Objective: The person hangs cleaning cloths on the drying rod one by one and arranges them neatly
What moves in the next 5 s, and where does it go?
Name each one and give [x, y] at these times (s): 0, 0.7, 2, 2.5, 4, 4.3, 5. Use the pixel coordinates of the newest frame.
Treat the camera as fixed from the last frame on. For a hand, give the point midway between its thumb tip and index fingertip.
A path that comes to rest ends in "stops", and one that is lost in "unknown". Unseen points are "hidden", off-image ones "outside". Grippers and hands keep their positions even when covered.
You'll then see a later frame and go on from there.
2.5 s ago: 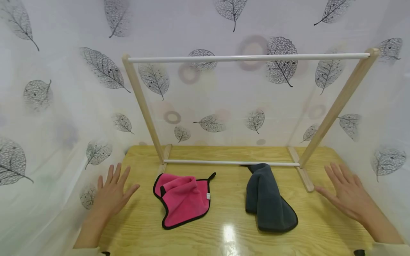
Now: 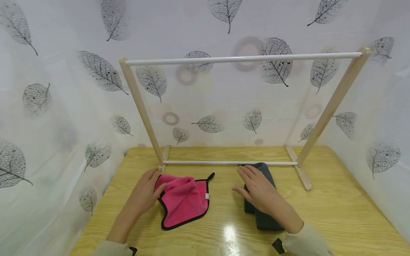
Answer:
left hand: [163, 177] [176, 174] [187, 178] [190, 173] [197, 172] [195, 173] [183, 173]
right hand: [235, 179] [214, 177] [204, 182] [196, 175] [198, 171] [203, 172] [209, 168]

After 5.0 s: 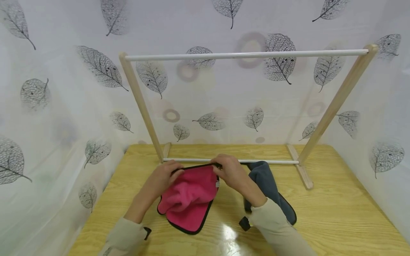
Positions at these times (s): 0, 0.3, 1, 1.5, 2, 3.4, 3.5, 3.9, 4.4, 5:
pink cleaning cloth: [189, 198] [188, 197] [187, 196] [186, 194] [185, 193] [185, 182] [185, 180] [185, 174] [183, 159] [182, 146]
left hand: [184, 171] [175, 170] [164, 168] [154, 167] [143, 169] [136, 153] [134, 152] [133, 148] [128, 132] [126, 113]
right hand: [210, 166] [212, 166] [214, 167] [216, 167] [218, 166] [221, 156] [220, 155] [222, 150] [225, 137] [230, 122]

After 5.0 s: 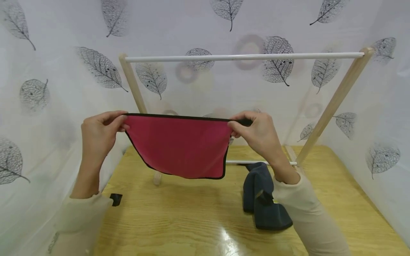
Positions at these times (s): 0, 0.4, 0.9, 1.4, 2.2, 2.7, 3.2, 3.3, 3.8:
pink cleaning cloth: [181, 146] [183, 138] [184, 127] [187, 110] [186, 85] [183, 78] [185, 71] stops
left hand: [126, 114] [126, 104] [125, 89] [126, 71] [123, 42] [120, 31] [123, 21] [123, 19] [125, 24]
right hand: [229, 123] [234, 111] [239, 97] [242, 79] [246, 49] [242, 40] [243, 34] [244, 32] [240, 35]

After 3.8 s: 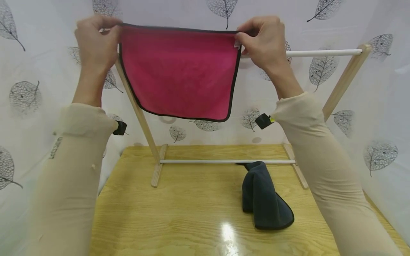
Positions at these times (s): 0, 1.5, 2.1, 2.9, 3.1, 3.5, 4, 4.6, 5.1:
pink cleaning cloth: [181, 71] [181, 82] [181, 83] [181, 81] stops
left hand: [118, 22] [129, 43] [129, 55] [125, 56] [125, 54] [124, 53] [124, 54] [124, 58] [122, 55]
right hand: [236, 33] [235, 41] [231, 53] stops

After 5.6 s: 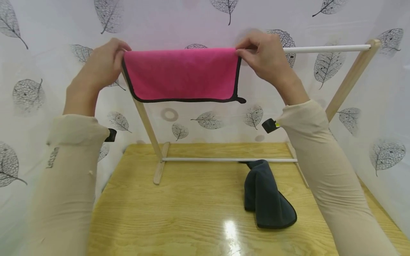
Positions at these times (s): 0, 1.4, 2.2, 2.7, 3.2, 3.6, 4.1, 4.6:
left hand: [122, 50] [110, 46] [117, 79] [138, 104] [156, 121] [167, 134] [181, 148] [192, 158]
right hand: [235, 51] [257, 40] [281, 73] [283, 101] [280, 122] [275, 134] [272, 148] [266, 159]

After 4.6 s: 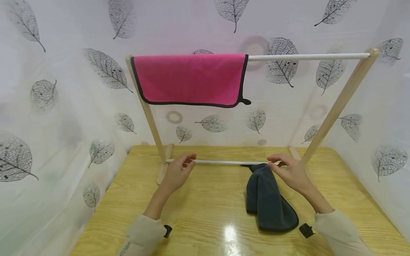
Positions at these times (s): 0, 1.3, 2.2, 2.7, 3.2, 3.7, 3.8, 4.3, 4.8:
dark gray cleaning cloth: [270, 201] [270, 205] [265, 213] [263, 215] [263, 216] [261, 216] [261, 217] [261, 219] [261, 220]
left hand: [195, 159] [227, 176] [238, 180] [240, 181] [242, 184] [241, 178] [241, 177] [242, 176] [245, 179]
right hand: [269, 162] [263, 182] [257, 191] [254, 193] [252, 194] [249, 196] [248, 196] [246, 188] [244, 179]

